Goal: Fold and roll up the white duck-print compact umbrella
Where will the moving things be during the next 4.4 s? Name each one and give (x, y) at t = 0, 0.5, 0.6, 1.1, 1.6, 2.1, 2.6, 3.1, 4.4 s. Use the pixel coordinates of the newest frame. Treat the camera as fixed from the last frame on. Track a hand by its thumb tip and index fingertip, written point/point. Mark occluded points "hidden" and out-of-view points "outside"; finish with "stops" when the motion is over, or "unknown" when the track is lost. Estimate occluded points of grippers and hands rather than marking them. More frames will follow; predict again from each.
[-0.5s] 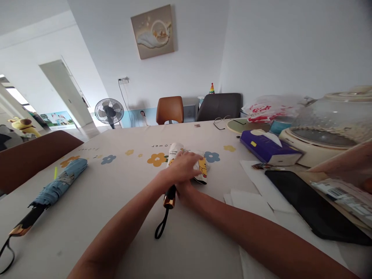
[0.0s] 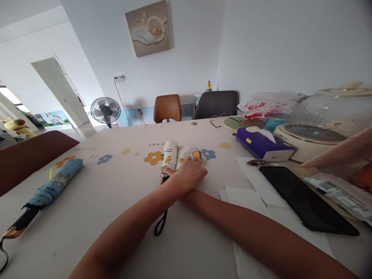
white duck-print compact umbrella: (172, 163) (175, 165) (173, 161) (170, 161) (172, 161) (166, 164) (164, 166) (172, 164) (164, 167)

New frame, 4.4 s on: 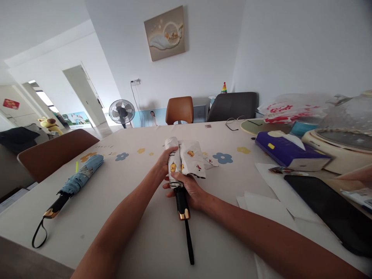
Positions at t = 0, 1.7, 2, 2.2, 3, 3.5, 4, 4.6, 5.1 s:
white duck-print compact umbrella: (180, 168) hidden (188, 169) (186, 167) (185, 168) (182, 168) (180, 167) (174, 168) (173, 169)

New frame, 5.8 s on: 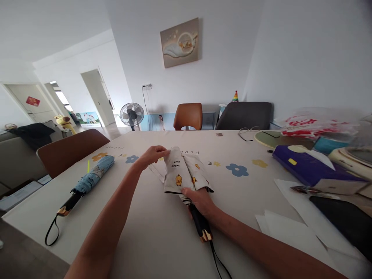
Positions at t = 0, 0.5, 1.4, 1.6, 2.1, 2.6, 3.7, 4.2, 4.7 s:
white duck-print compact umbrella: (183, 178) (183, 179) (193, 175) (191, 177) (183, 181) (183, 184) (199, 179) (201, 181) (203, 183)
left hand: (170, 151)/(167, 155) (168, 152)/(167, 157) (194, 171)/(188, 160) (190, 160)/(189, 163) (181, 162)/(190, 163) (180, 164)/(190, 168) (194, 172)/(192, 166) unknown

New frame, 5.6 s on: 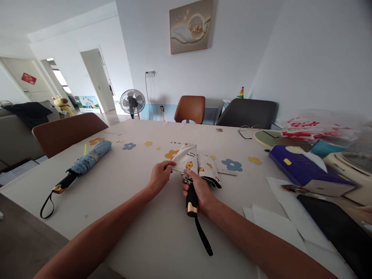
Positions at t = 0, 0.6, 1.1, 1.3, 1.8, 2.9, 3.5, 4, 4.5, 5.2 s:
white duck-print compact umbrella: (191, 169) (188, 169) (186, 168) (186, 169) (184, 169) (184, 169) (180, 174) (179, 174) stops
left hand: (170, 168)/(176, 165) (177, 143)/(176, 142) (167, 132)/(164, 133) (162, 135)/(159, 136) (177, 138)/(173, 140) (169, 145)/(165, 145) (176, 140)/(177, 147) (167, 143)/(180, 149) (169, 142)/(170, 145) (169, 144)/(167, 147)
right hand: (185, 169)/(186, 177) (181, 176)/(181, 180) (179, 178)/(180, 181) (179, 177)/(180, 181) (178, 180)/(180, 186) (178, 179)/(179, 185) (171, 187)/(175, 191) (173, 183)/(175, 195) (173, 175)/(168, 184) (168, 186)/(173, 191)

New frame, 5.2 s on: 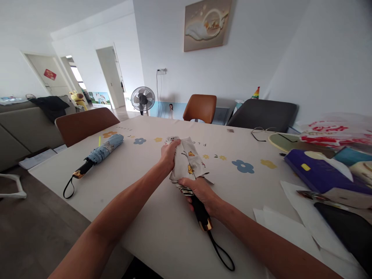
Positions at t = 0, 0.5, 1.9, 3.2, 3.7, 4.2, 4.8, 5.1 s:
white duck-print compact umbrella: (187, 170) (192, 164) (192, 162) (195, 169) (194, 172) (193, 171) (196, 174) (194, 171)
right hand: (179, 180)/(183, 185) (187, 172)/(192, 176) (185, 173)/(186, 169) (187, 174)/(187, 176) unknown

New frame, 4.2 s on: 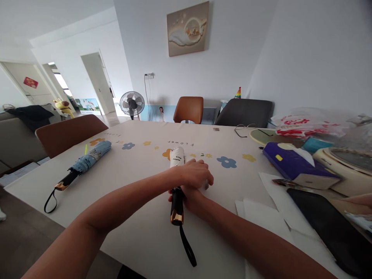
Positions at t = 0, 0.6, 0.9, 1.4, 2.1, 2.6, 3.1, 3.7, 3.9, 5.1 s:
left hand: (200, 181)/(211, 187) (186, 155)/(189, 157) (160, 167)/(166, 160) (158, 172)/(164, 172) (160, 174)/(166, 174) (158, 151)/(159, 153) (166, 141)/(167, 146) (166, 147)/(166, 146) (169, 145)/(167, 139) (181, 149)/(185, 153)
right hand: (173, 175)/(175, 181) (171, 174)/(170, 180) (168, 177)/(169, 177) (176, 165)/(172, 183) (173, 171)/(176, 185) (173, 172)/(175, 184) (172, 173)/(174, 179) (173, 171)/(174, 177) (175, 170)/(175, 177) (172, 170)/(173, 166)

